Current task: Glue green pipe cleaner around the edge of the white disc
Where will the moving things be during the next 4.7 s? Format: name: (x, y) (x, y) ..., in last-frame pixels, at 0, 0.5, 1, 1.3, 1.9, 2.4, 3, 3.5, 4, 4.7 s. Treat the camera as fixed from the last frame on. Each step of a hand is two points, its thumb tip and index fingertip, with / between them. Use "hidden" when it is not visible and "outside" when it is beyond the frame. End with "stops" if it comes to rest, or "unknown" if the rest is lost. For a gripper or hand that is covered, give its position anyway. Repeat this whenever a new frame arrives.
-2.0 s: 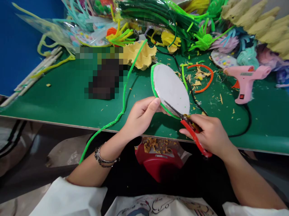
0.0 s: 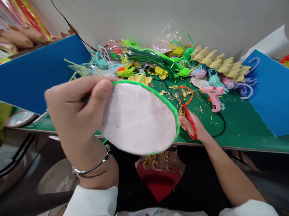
white disc with green rim: (139, 118) (156, 130) (155, 127) (152, 129) (148, 133) (145, 135) (146, 134) (146, 134) (147, 134) (145, 136)
red and yellow scissors: (186, 113) (200, 106) (183, 122) (184, 121) (182, 123) (180, 125) stops
short light green pipe cleaner piece: (179, 97) (179, 89) stops
left hand: (104, 81)/(122, 78) (157, 116)/(155, 120) (156, 117)/(160, 117) (157, 116)/(162, 116) (155, 117)/(161, 119) (155, 119)/(159, 121) (155, 120)/(159, 121) (154, 122)/(161, 122) (154, 121)/(161, 121) (154, 119)/(158, 123)
right hand: (176, 118)/(181, 119) (186, 108)/(191, 110) (173, 125)/(188, 125) (176, 122)/(189, 125) (174, 128)/(189, 129) (171, 129)/(185, 129) (171, 131)/(184, 127) (170, 131)/(187, 130) (170, 130)/(186, 132) (171, 132)/(187, 129)

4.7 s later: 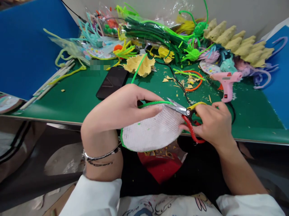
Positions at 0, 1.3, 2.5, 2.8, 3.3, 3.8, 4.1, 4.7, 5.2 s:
white disc with green rim: (152, 127) (151, 128) (158, 117) (159, 110) (157, 105) (158, 105) (158, 108) stops
red and yellow scissors: (190, 116) (188, 117) (193, 109) (200, 103) (198, 99) (195, 98) (197, 98) stops
long green pipe cleaner: (134, 78) (134, 78) (134, 78) (134, 78) (134, 78) (134, 78) (134, 78) (126, 109) (125, 79)
left hand: (163, 108)/(167, 113) (163, 109)/(165, 114) (167, 93)/(162, 100) (159, 82)/(150, 92) (153, 78)/(145, 87) (143, 88)/(146, 79) (134, 98)/(136, 91) (128, 103)/(127, 104) (136, 73)/(137, 78)
right hand: (179, 123)/(197, 120) (177, 121)/(192, 122) (181, 112)/(186, 117) (190, 104)/(191, 110) (197, 103)/(199, 102) (198, 100)/(196, 98) (205, 99)/(201, 101) (229, 101)/(246, 95) (229, 102)/(239, 99)

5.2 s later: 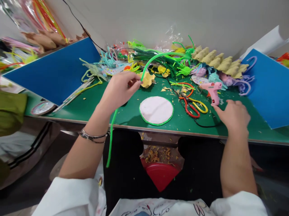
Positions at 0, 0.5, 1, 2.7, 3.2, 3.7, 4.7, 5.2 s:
long green pipe cleaner: (133, 86) (181, 129) (208, 132) (220, 130) (217, 125) (214, 119) (210, 118) (220, 119)
pink hot glue gun: (212, 91) (212, 91) (212, 91) (233, 85) (219, 99) (206, 113) (204, 112) (213, 110)
left hand: (140, 83)/(140, 87) (181, 138)/(178, 142) (156, 125)/(161, 115) (154, 109)/(156, 101) (154, 112)/(156, 102) (163, 111)/(159, 113) (163, 109)/(162, 113) (161, 107)/(162, 111)
right hand: (215, 105)/(224, 103) (197, 91)/(189, 90) (232, 96)/(220, 95) (214, 95)/(222, 97) unknown

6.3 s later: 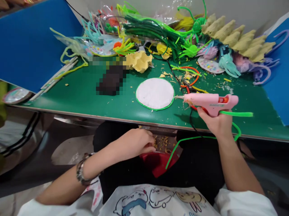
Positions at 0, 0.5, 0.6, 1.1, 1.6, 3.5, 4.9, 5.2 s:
long green pipe cleaner: (237, 136) (227, 129) (224, 128) (214, 128) (211, 124) (234, 119) (258, 133) (255, 137)
pink hot glue gun: (211, 103) (203, 110) (201, 112) (199, 113) (199, 112) (218, 106) (216, 74) (214, 74)
translucent glue stick: hidden hidden hidden hidden hidden hidden (174, 129) (182, 140)
left hand: (155, 147)/(150, 150) (150, 99)/(154, 101) (149, 102)/(152, 98) (149, 110)/(155, 104) (149, 112)/(156, 104) (117, 49)/(113, 43) (164, 174)/(165, 178) (164, 174)/(165, 179)

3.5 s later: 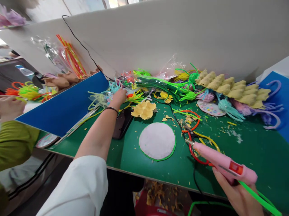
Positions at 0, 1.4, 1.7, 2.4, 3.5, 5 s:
long green pipe cleaner: (248, 190) outside outside outside outside (270, 211)
pink hot glue gun: (224, 164) (210, 136) (208, 135) (209, 135) (218, 116) (207, 109)
translucent glue stick: hidden (172, 199) (185, 214) (180, 207) (176, 191) (169, 188)
left hand: (130, 97)/(127, 93) outside outside outside outside (193, 152)/(187, 168)
right hand: (213, 167)/(217, 170) (215, 146)/(217, 135) (215, 150)/(213, 140) (202, 149)/(209, 145) (217, 135)/(224, 127) (206, 126)/(207, 117)

